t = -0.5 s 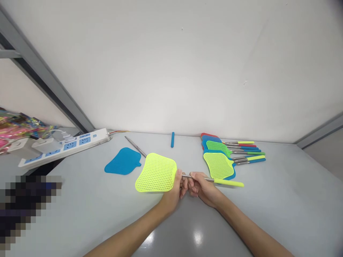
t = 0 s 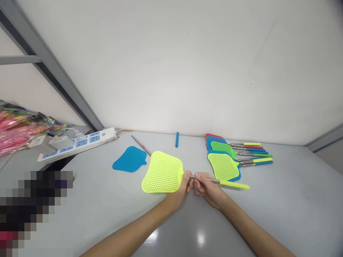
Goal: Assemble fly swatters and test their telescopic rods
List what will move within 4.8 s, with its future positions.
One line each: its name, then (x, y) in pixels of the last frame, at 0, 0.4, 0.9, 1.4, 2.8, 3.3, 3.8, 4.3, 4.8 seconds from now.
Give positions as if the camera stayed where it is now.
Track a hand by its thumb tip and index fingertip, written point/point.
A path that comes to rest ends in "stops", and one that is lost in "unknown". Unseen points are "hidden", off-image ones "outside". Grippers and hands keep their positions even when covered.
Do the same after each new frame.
neon yellow telescopic fly swatter: (180, 173) (177, 171) (179, 171) (190, 169) (188, 163) (187, 163) (186, 162) (184, 162) (166, 176)
left hand: (191, 172)/(191, 191) (188, 168)/(188, 184) (189, 168)/(187, 181) (186, 164)/(183, 176) (175, 156)/(172, 168) (174, 156)/(169, 168) (171, 154)/(166, 167) (167, 153)/(164, 168) (195, 171)/(191, 189)
right hand: (196, 174)/(201, 189) (194, 173)/(197, 185) (197, 172)/(204, 183) (201, 169)/(209, 179) (210, 165)/(218, 174) (209, 165)/(217, 174) (209, 165)/(217, 174) (211, 163)/(218, 174) (198, 175)/(204, 188)

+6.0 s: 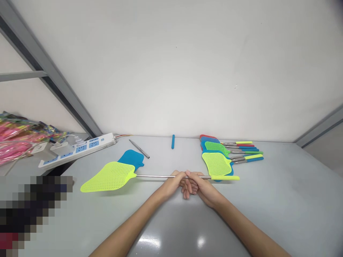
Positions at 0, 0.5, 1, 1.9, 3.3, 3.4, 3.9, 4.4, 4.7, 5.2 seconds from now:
neon yellow telescopic fly swatter: (160, 176) (159, 178) (157, 179) (153, 176) (156, 163) (156, 162) (161, 161) (161, 162) (160, 161) (149, 168)
left hand: (188, 173)/(193, 192) (187, 175)/(195, 190) (188, 174)/(197, 189) (187, 170)/(176, 185) (166, 157)/(156, 169) (166, 157)/(156, 168) (166, 156)/(155, 167) (165, 157)/(154, 167) (163, 156)/(152, 167) (174, 162)/(167, 175)

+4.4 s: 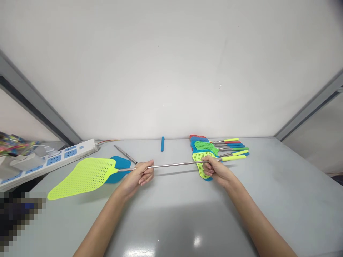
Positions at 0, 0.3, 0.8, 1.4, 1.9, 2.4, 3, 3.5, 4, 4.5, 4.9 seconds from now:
neon yellow telescopic fly swatter: (148, 168) (147, 167) (135, 175) (121, 186) (125, 182) (123, 181) (122, 179) (120, 181) (122, 194) (124, 183) (122, 181)
left hand: (154, 162)/(141, 175) (151, 161)/(139, 174) (163, 166)/(156, 182) (175, 176)/(175, 197) (173, 174)/(167, 191) (173, 173)/(165, 188) (166, 170)/(158, 185) (165, 171)/(157, 184) (177, 177)/(172, 200) (173, 174)/(164, 187) (169, 172)/(158, 185)
right hand: (202, 158)/(212, 166) (200, 160)/(209, 167) (190, 166)/(196, 176) (178, 176)/(183, 192) (179, 175)/(187, 186) (181, 175)/(189, 184) (187, 169)/(197, 178) (190, 168)/(198, 178) (180, 176)/(187, 194) (184, 174)/(194, 183) (188, 171)/(197, 179)

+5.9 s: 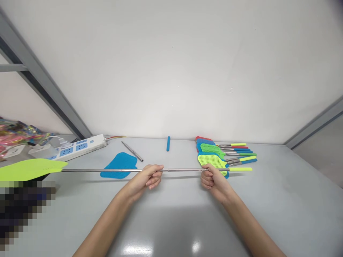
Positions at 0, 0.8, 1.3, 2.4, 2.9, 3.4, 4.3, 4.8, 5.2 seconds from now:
neon yellow telescopic fly swatter: (129, 170) (133, 174) (129, 177) (125, 186) (128, 183) (131, 178) (129, 178) (140, 184) (143, 178)
left hand: (163, 166)/(150, 177) (166, 167)/(155, 179) (173, 168)/(162, 184) (183, 177)/(178, 195) (177, 173)/(169, 189) (173, 171)/(163, 186) (173, 171)/(163, 186) (183, 179)/(174, 200) (175, 169)/(171, 186)
right hand: (204, 166)/(214, 176) (208, 165)/(218, 174) (199, 169)/(207, 181) (199, 174)/(203, 190) (209, 169)/(212, 181) (210, 169)/(214, 179) (210, 166)/(212, 181) (187, 179)/(188, 199) (198, 172)/(204, 188)

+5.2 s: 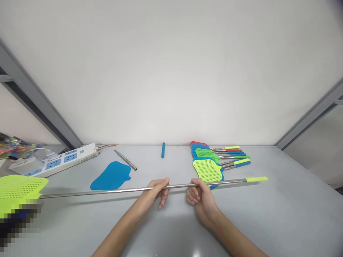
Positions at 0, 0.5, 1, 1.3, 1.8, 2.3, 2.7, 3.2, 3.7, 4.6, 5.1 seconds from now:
neon yellow telescopic fly swatter: (137, 189) (146, 180) (141, 186) (142, 184) (172, 174) (164, 176) (185, 187) (180, 189) (182, 189) (178, 195) (179, 198)
left hand: (170, 178)/(166, 196) (160, 172)/(159, 188) (164, 176)/(163, 192) (162, 175)/(162, 189) (152, 168)/(154, 180) (155, 170)/(158, 184) (170, 179)/(172, 199) (172, 183)/(170, 200) (173, 185)/(173, 203) (174, 189)/(170, 213) (177, 193)/(172, 216)
right hand: (193, 180)/(200, 196) (203, 173)/(205, 189) (192, 176)/(184, 178) (195, 175)/(187, 177) (216, 166)/(212, 170) (204, 169)/(198, 171) (191, 176)/(185, 186) (189, 178)/(187, 196) (189, 180)/(189, 201) (186, 186)/(193, 209) (184, 189)/(191, 215)

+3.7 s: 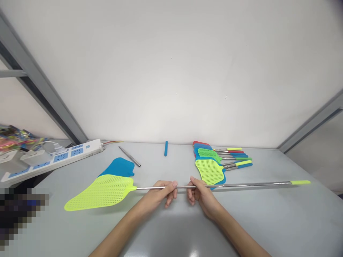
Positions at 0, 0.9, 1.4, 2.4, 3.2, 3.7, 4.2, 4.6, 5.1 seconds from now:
neon yellow telescopic fly swatter: (185, 186) (182, 192) (183, 194) (183, 192) (202, 184) (209, 183) (214, 186) (217, 184) (217, 186)
left hand: (177, 181)/(176, 199) (178, 186)/(174, 208) (181, 190)/(176, 211) (181, 186)/(179, 201) (164, 171)/(171, 185) (146, 165)/(160, 174) (150, 167)/(157, 174) (156, 169)/(164, 177) (158, 170)/(167, 179)
right hand: (192, 177)/(191, 198) (189, 184)/(196, 206) (187, 186)/(193, 211) (185, 184)/(192, 206) (192, 175)/(198, 193) (193, 175)/(199, 192) (192, 176)/(196, 194) (196, 174)/(199, 193) (194, 176)/(198, 196)

